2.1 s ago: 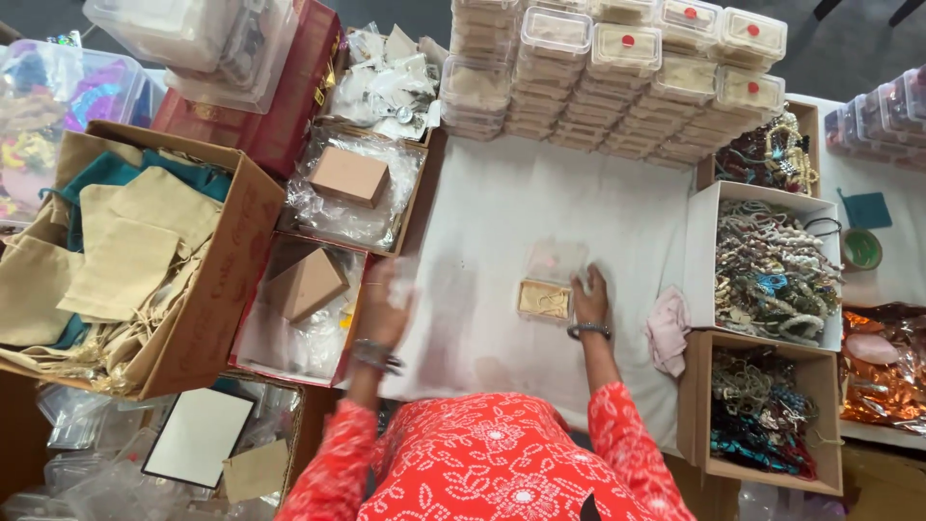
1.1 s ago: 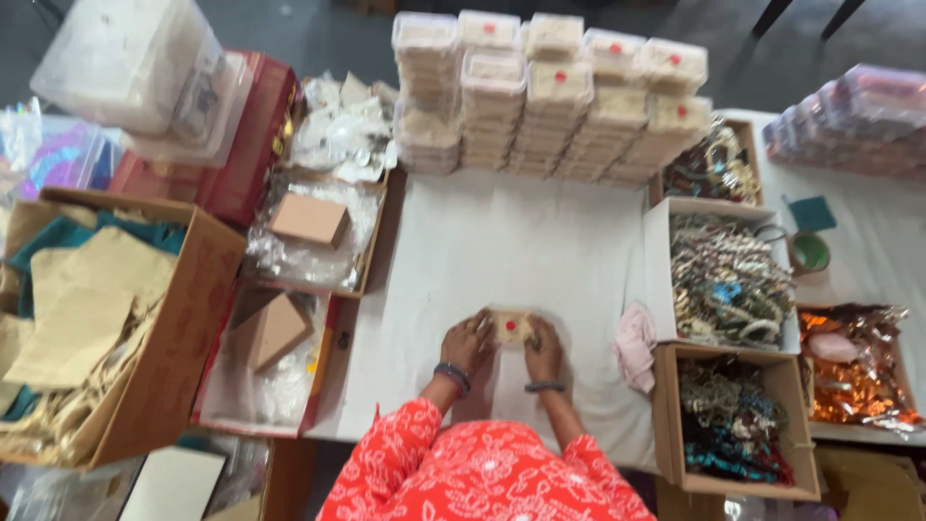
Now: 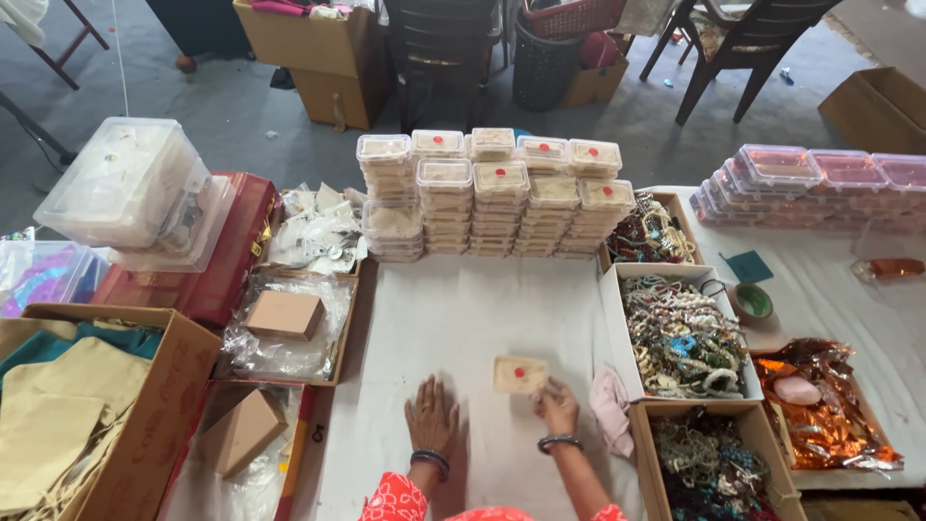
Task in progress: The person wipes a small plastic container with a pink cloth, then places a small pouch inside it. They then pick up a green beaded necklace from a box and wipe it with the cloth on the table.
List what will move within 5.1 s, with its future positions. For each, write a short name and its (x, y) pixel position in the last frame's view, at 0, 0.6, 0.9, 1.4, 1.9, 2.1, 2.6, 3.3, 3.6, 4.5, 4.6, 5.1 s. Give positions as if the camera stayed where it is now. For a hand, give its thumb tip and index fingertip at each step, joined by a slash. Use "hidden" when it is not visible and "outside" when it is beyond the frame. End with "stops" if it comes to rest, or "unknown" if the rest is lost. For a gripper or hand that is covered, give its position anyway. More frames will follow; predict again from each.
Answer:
small clear plastic container with red dot: (519, 375) (568, 155) (556, 127) (548, 124) (548, 124) (548, 124) (548, 124) (550, 133) (541, 130) stops
left hand: (458, 404)/(442, 378) (452, 397)/(429, 373) (454, 394)/(431, 370) (453, 393)/(430, 370) (447, 396)/(425, 374) (449, 401)/(428, 379) (474, 414)/(453, 391) (471, 418)/(452, 398) (470, 409)/(452, 385) (449, 425)/(456, 427) stops
right hand: (541, 384)/(549, 374) (594, 171)/(597, 171) (580, 137)/(583, 138) (598, 160)/(599, 157) (574, 411)/(572, 408) (574, 412)/(572, 406) (575, 198)/(584, 166) (551, 159)/(546, 120) (529, 271)/(533, 254) (761, 445)/(762, 441) (766, 448)/(768, 444) (717, 438)/(722, 436)

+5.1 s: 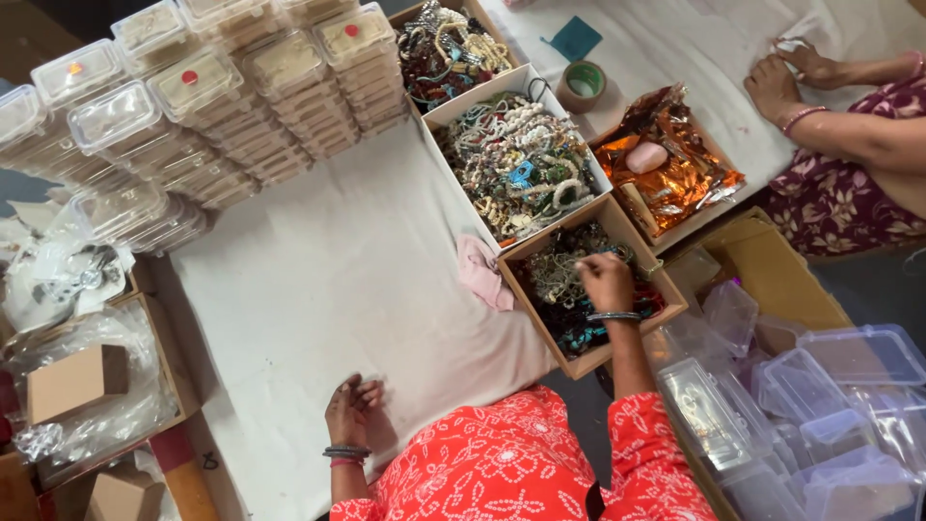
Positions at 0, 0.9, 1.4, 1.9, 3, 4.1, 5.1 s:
silver beaded necklace: (561, 271) (618, 263) (588, 271) (562, 275) stops
thick pearl and gold necklace: (567, 190) (567, 190) (567, 190) (566, 186) (577, 156) (587, 128) (514, 128)
right hand: (583, 262)/(588, 257) (744, 228)/(742, 233) (650, 233)/(651, 232) (572, 179)/(582, 170) (586, 156)/(588, 150) (614, 102)/(624, 93) (577, 139)/(575, 130)

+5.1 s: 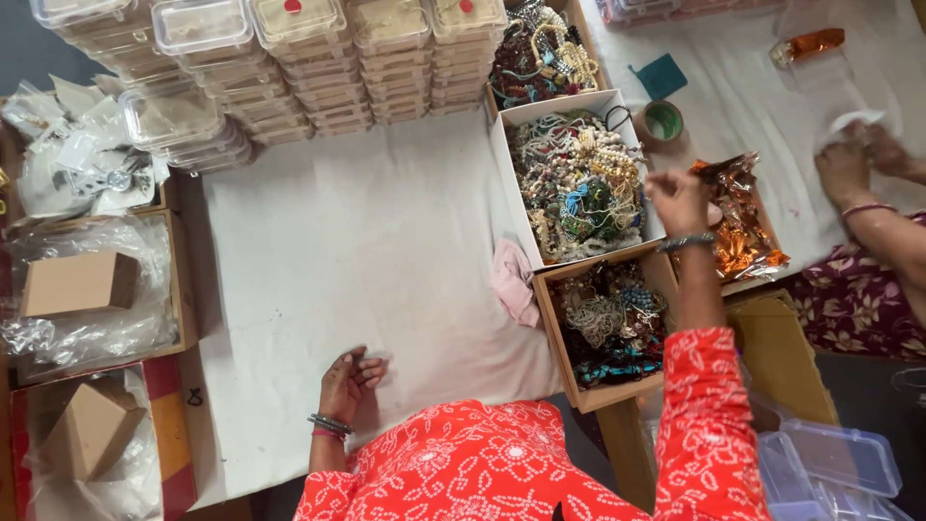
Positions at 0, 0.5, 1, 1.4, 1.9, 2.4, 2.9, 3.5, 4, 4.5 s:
cream multi-strand bead necklace: hidden (628, 212) (717, 205) (627, 208) (607, 210) (603, 214) (626, 191) (660, 157) (652, 172) (623, 123)
right hand: (646, 185)/(646, 176) (653, 203)/(656, 203) (852, 143)/(852, 146) (748, 128)/(753, 129) (668, 214)/(668, 208) (616, 211)/(618, 207) (665, 178)/(672, 177) (721, 138)/(725, 121) (730, 134)/(716, 123) (685, 119)/(686, 107)

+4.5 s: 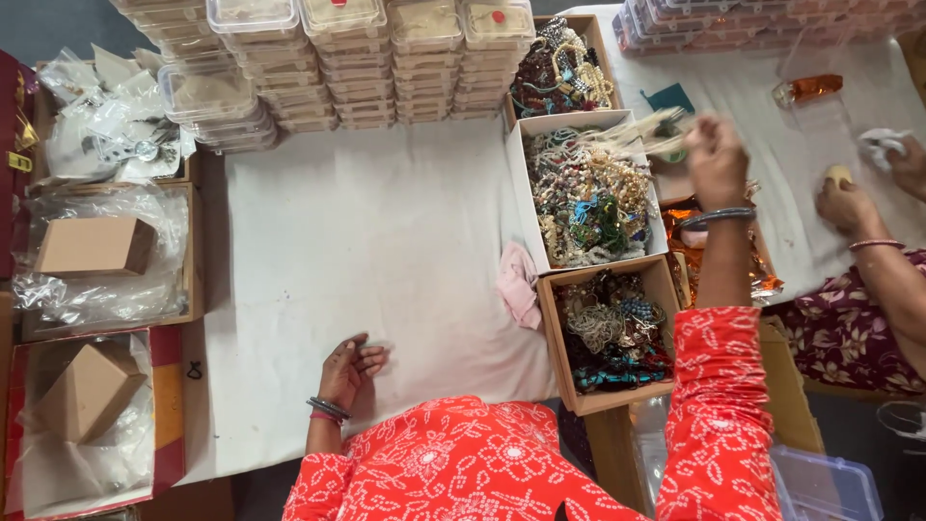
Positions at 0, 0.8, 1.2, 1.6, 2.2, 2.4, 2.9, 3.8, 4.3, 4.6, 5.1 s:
pink cloth: (518, 285) (518, 285) (518, 285) (518, 285) (522, 262) (499, 264) (476, 251) (485, 263) (488, 263) (491, 277) (486, 292)
green beaded necklace: (596, 226) (639, 213) (653, 202) (451, 277) (414, 280) (415, 292) (415, 301) (433, 284) (425, 300) (421, 317) (433, 344)
cream multi-strand bead necklace: (637, 136) (580, 163) stops
left hand: (351, 341)/(367, 335) (352, 343)/(367, 337) (352, 343)/(366, 336) (357, 345)/(371, 339) (426, 329)/(406, 300) (422, 350)/(410, 323) (412, 366)/(408, 336) (429, 269)/(419, 256) (421, 277)/(422, 275) (416, 303)/(418, 298) (412, 318)/(415, 319)
right hand: (694, 137)/(696, 126) (678, 193)/(680, 190) (695, 177)/(698, 174) (496, 225)/(491, 222) (503, 299)/(507, 268) (498, 294)/(487, 274) (480, 271)/(462, 249) (473, 290)/(478, 265) (476, 291)/(479, 267) (465, 305)/(472, 284) (452, 323)/(448, 319)

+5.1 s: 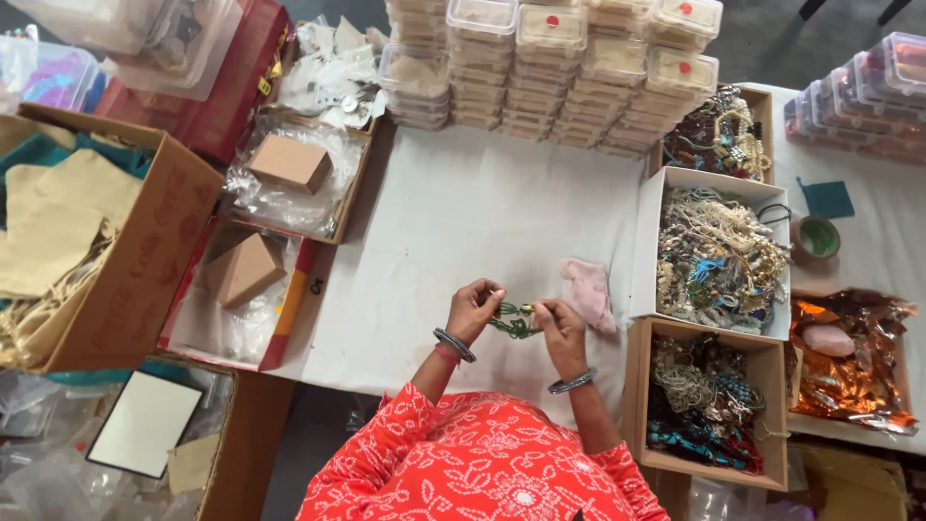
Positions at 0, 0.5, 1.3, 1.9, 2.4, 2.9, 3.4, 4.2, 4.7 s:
pink cloth: (587, 292) (587, 292) (587, 292) (587, 292) (587, 292) (587, 292) (578, 273) (506, 252) (524, 232)
green beaded necklace: (515, 320) (518, 323) (520, 322) (540, 317) (535, 316) (503, 279) (482, 264) (487, 290) (499, 284)
left hand: (504, 292)/(505, 296) (505, 292)/(509, 299) (509, 292)/(512, 298) (511, 327)/(504, 327) (485, 299)/(488, 291) (472, 241)/(466, 237) (531, 315)/(523, 290) (484, 356)/(490, 333) (484, 357)/(487, 323)
right hand: (537, 309)/(534, 305) (554, 304)/(546, 305) (555, 305)/(545, 307) (597, 296)/(588, 295) (607, 301)/(604, 297) (564, 306)/(559, 298) (571, 299)/(580, 272) (523, 285)/(510, 272) (537, 265)/(525, 243)

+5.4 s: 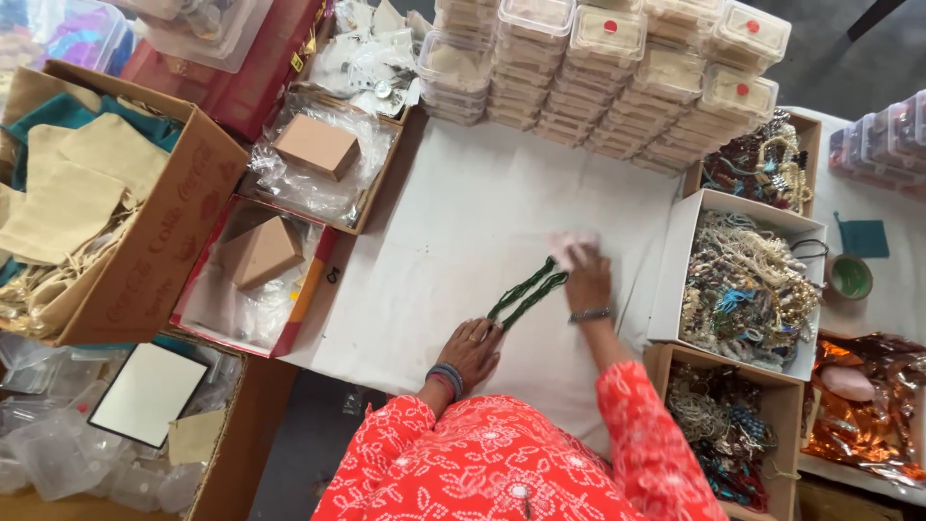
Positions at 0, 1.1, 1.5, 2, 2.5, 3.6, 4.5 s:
pink cloth: (573, 247) (562, 253) (510, 304) (504, 303) (609, 303) (604, 316) (498, 303)
green beaded necklace: (527, 294) (526, 298) (546, 283) (543, 283) (532, 297) (527, 290) (539, 274)
left hand: (498, 355)/(500, 324) (492, 347)/(494, 321) (491, 346)/(493, 325) (490, 342)/(494, 325) (488, 322)/(488, 315) (497, 355)/(496, 318) (488, 350)/(493, 323)
right hand: (572, 274)/(564, 252) (567, 272)/(555, 251) (526, 323)/(514, 302) (518, 325)/(501, 305) (596, 325)/(598, 303) (586, 324)/(602, 303) (511, 313)/(497, 293)

